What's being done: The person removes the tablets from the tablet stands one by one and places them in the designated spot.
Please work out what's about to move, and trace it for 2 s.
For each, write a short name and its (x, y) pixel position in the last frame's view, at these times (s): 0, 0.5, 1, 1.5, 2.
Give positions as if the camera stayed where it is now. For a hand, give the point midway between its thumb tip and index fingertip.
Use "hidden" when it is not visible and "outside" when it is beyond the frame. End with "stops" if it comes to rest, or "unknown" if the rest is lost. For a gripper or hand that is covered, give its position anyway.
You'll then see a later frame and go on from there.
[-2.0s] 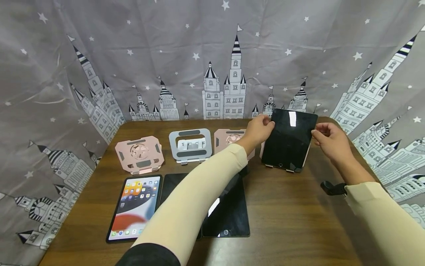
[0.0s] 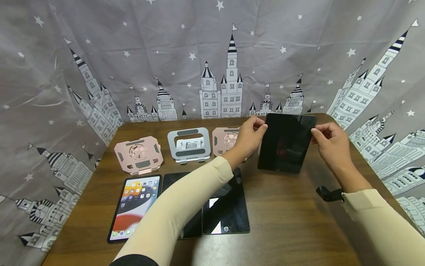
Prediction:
black tablet with home button: (286, 143) (280, 158) (275, 173) (272, 184) (270, 195)
left hand: (267, 125) (260, 138) (256, 152) (250, 164) (245, 175)
right hand: (315, 130) (306, 140) (298, 152) (291, 162) (286, 173)

